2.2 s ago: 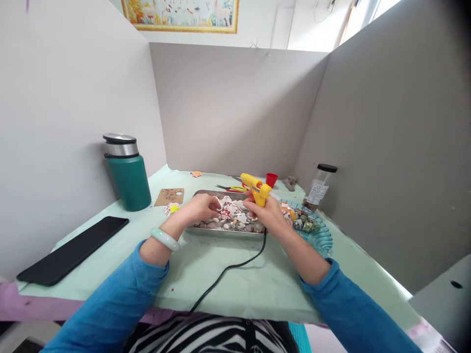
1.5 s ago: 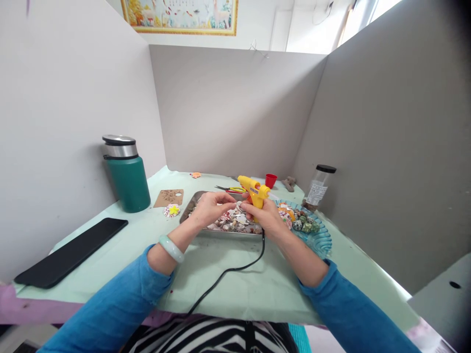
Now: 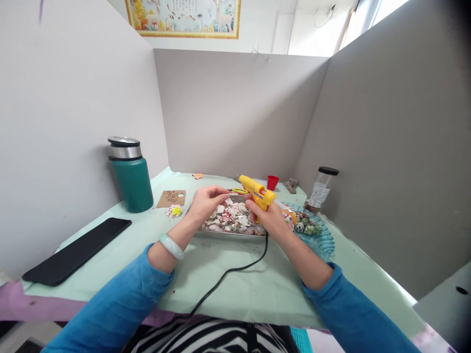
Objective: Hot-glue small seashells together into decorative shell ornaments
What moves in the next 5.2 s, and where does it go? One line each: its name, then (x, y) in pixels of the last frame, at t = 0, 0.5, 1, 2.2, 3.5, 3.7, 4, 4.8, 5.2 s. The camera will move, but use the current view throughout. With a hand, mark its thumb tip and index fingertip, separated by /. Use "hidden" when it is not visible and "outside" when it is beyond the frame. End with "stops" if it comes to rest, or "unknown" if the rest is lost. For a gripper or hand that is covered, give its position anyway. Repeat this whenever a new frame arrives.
yellow hot glue gun: (258, 191) (250, 198) (248, 199) (244, 204) (243, 208) (244, 206) (244, 206) (247, 205) (244, 207)
small thin metal clip: (232, 194) (223, 187) stops
left hand: (231, 196)/(229, 195) (220, 188)/(221, 188) (217, 187)/(222, 188) (225, 187)/(220, 187) stops
right hand: (247, 201)/(245, 199) (241, 208)/(241, 207) (240, 210)/(240, 209) (242, 212)/(242, 211) (245, 215)/(239, 209) (247, 214)/(241, 209) (246, 215)/(241, 208) (248, 212)/(243, 207) (246, 216)/(240, 209)

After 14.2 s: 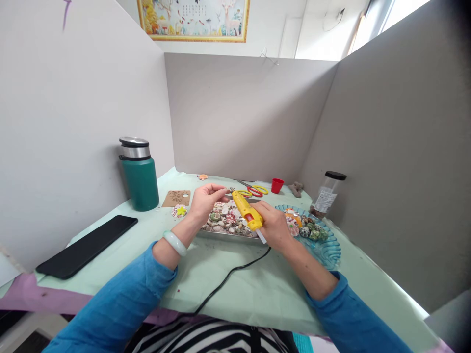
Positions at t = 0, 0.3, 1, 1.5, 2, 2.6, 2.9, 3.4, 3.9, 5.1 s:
yellow hot glue gun: (248, 211) (247, 211) (247, 211) (248, 213) (232, 222) (230, 226) stops
small thin metal clip: (229, 190) (229, 190) (230, 191) (228, 189) (224, 186) (217, 179) (217, 180) (217, 179) (227, 188) (232, 191)
left hand: (230, 190)/(225, 190) (230, 190)/(225, 191) (231, 191)/(225, 191) (227, 189)/(223, 190) (223, 186)/(220, 187) (214, 181)/(213, 181) (215, 182)/(213, 182) (214, 181)/(212, 181) (227, 188)/(223, 188) (227, 193)/(230, 194)
right hand: (252, 219)/(246, 210) (253, 219)/(246, 210) (253, 218)/(246, 209) (255, 220)/(252, 213) (242, 223)/(243, 219) (212, 222)/(214, 220) (218, 214)/(214, 216) (216, 209)/(215, 210) (237, 202)/(237, 193) (240, 197)/(243, 191)

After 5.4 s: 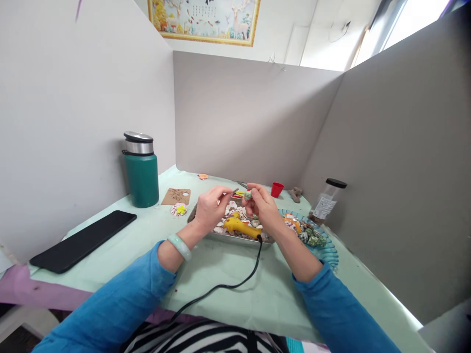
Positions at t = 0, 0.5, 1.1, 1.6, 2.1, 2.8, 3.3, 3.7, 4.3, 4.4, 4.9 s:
small thin metal clip: (235, 192) (238, 195) (242, 196) (243, 197) (242, 197) (242, 199) hidden hidden hidden hidden (236, 196)
round green seashell: (248, 196) (248, 199) (246, 202) (246, 201) (246, 203) (245, 206) (244, 206) (244, 207) (244, 204) (244, 202) (237, 203)
left hand: (230, 194)/(233, 195) (232, 197)/(237, 198) (235, 203)/(243, 203) (236, 205)/(244, 205) (238, 202)/(241, 204) (240, 203)/(240, 206) (239, 204)/(240, 205) (239, 205)/(239, 206) (239, 203)/(237, 204) (240, 202)/(237, 202) (235, 199)/(231, 197)
right hand: (253, 189)/(248, 186) (251, 192)/(243, 194) (246, 195)/(243, 202) (247, 194)/(240, 196) (251, 193)/(241, 190) (249, 196)/(239, 191) (247, 196)/(239, 192) (245, 198)/(238, 193) (246, 194)/(238, 192) (250, 191)/(238, 193) (236, 208)/(235, 198)

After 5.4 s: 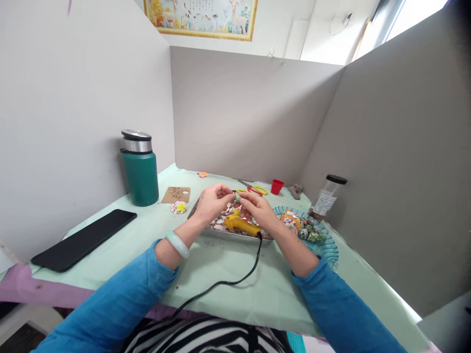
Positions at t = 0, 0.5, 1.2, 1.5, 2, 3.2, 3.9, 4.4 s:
left hand: (235, 196)/(231, 195) (235, 194)/(232, 193) (234, 198)/(235, 201) (232, 200)/(233, 202) (232, 204)/(234, 204) (242, 205)/(239, 197) (238, 201)/(236, 200) (235, 199)/(235, 201)
right hand: (240, 199)/(234, 196) (245, 196)/(241, 201) (242, 198)/(240, 209) (244, 196)/(240, 199) (239, 206)/(237, 208) (244, 200)/(244, 201) (249, 201)/(246, 202) (249, 202)/(246, 204)

